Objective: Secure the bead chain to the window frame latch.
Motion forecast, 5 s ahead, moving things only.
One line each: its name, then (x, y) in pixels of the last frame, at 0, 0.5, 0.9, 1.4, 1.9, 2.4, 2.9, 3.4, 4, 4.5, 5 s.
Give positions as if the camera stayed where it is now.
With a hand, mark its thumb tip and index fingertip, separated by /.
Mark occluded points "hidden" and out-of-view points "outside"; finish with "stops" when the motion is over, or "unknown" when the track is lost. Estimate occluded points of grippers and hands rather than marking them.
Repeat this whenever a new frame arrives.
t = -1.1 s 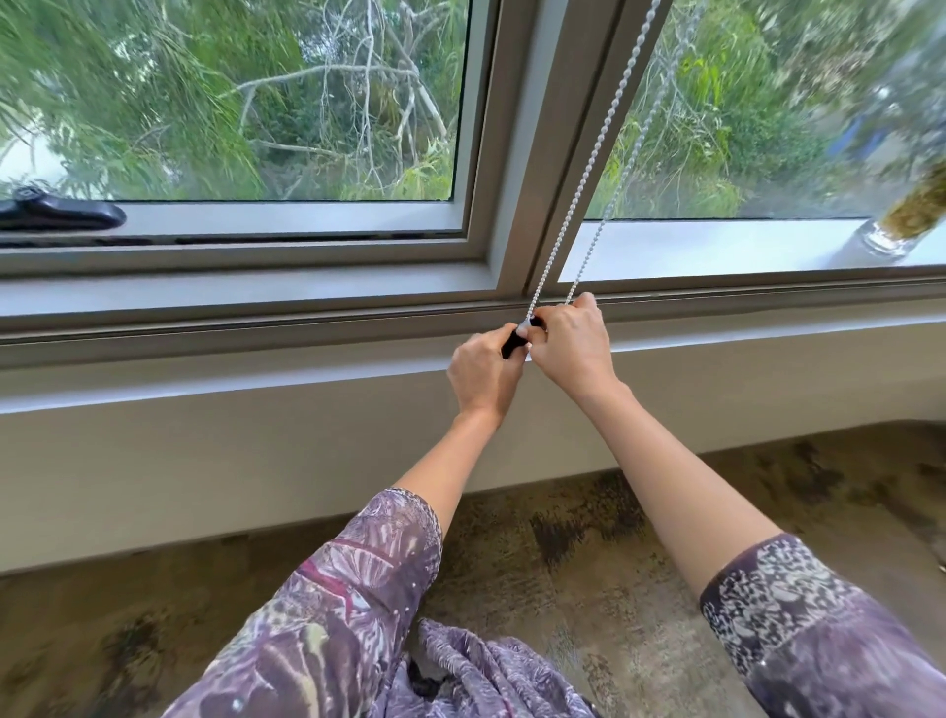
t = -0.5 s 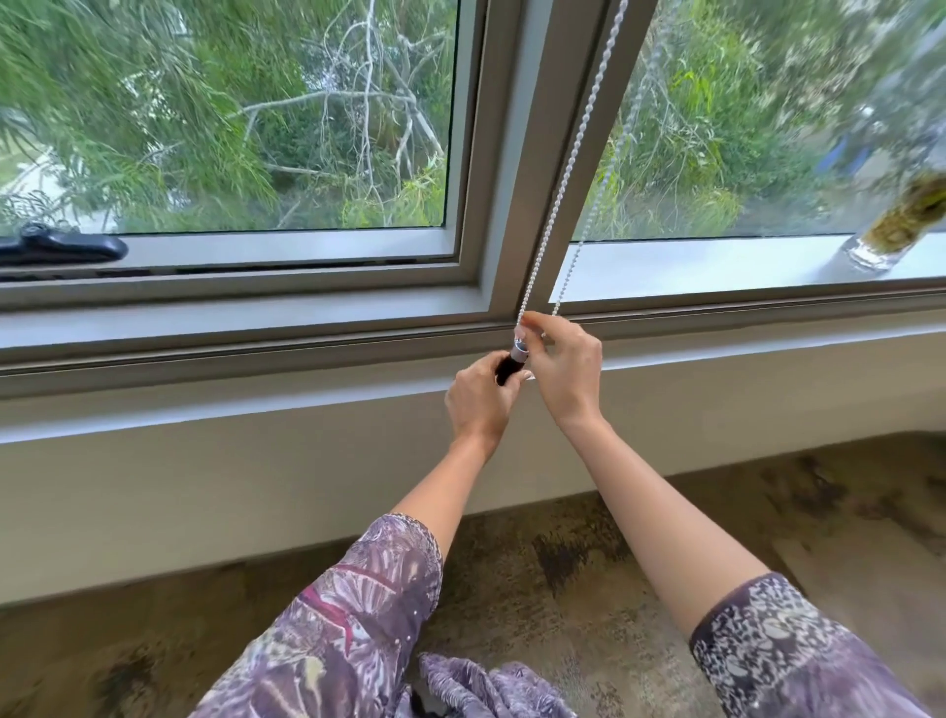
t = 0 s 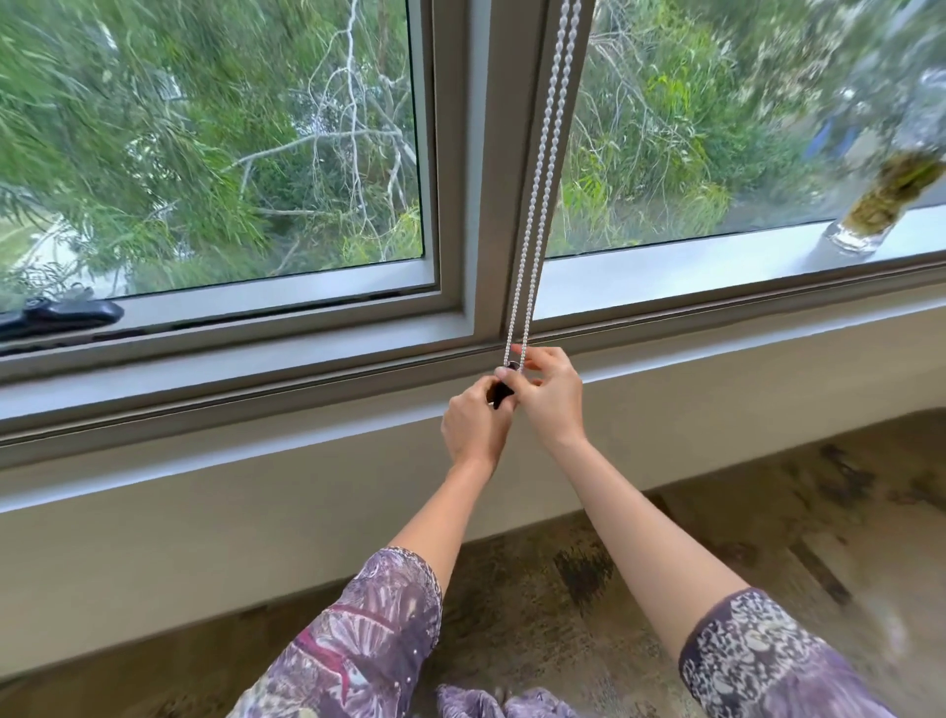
white bead chain: (542, 181) (540, 181) (529, 170) (524, 173) (535, 178) (540, 182) (547, 180) (543, 188) (516, 180) (541, 176) (542, 184)
black cylindrical chain weight: (501, 392) (499, 395) (498, 396) (509, 385) (510, 383) (509, 383) (502, 383) (502, 387) (489, 383) stops
left hand: (512, 386)/(504, 383) (511, 384)/(505, 394) (517, 394)/(506, 396) (523, 383)/(514, 373) (523, 379)/(513, 375) (527, 378)/(511, 378) (515, 378)/(510, 373) (515, 395)/(522, 388) (508, 385)/(502, 374) stops
right hand: (500, 372)/(509, 358) (502, 376)/(504, 371) (510, 369)/(513, 358) (522, 371)/(519, 357) (528, 374)/(523, 358) (522, 375)/(520, 358) (508, 373)/(512, 356) (509, 384)/(513, 374) (510, 364)/(508, 358) stops

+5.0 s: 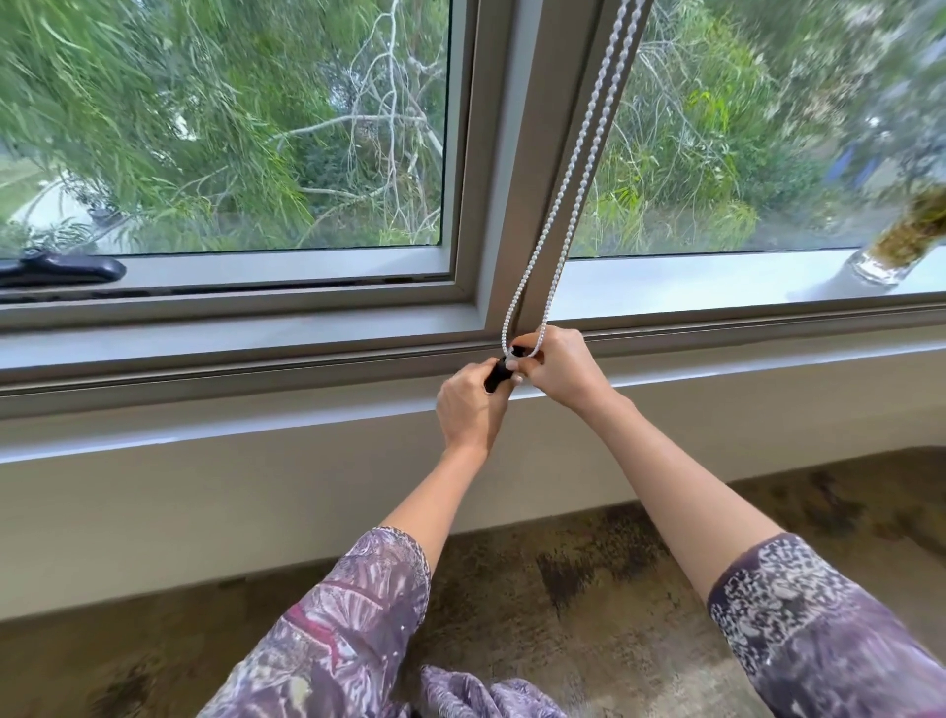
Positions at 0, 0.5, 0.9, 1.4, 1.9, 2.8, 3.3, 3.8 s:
white bead chain: (573, 181) (558, 175) (573, 174) (571, 173) (566, 158) (571, 153) (570, 146) (599, 139)
black cylindrical chain weight: (497, 376) (503, 373) (499, 379) (504, 380) (502, 376) (497, 383) (493, 390) (515, 398)
left hand: (519, 370)/(504, 369) (510, 367)/(507, 371) (511, 372)/(503, 365) (510, 365)/(508, 382) (516, 369)/(507, 372) (510, 377)/(509, 379) (505, 386)/(504, 379) (494, 421)/(481, 395)
right hand: (515, 359)/(521, 362) (509, 355)/(534, 369) (501, 368)/(510, 353) (513, 359)/(515, 368) (505, 354)/(508, 351) (500, 362)/(502, 357) (493, 370)/(497, 360) (494, 412)/(527, 389)

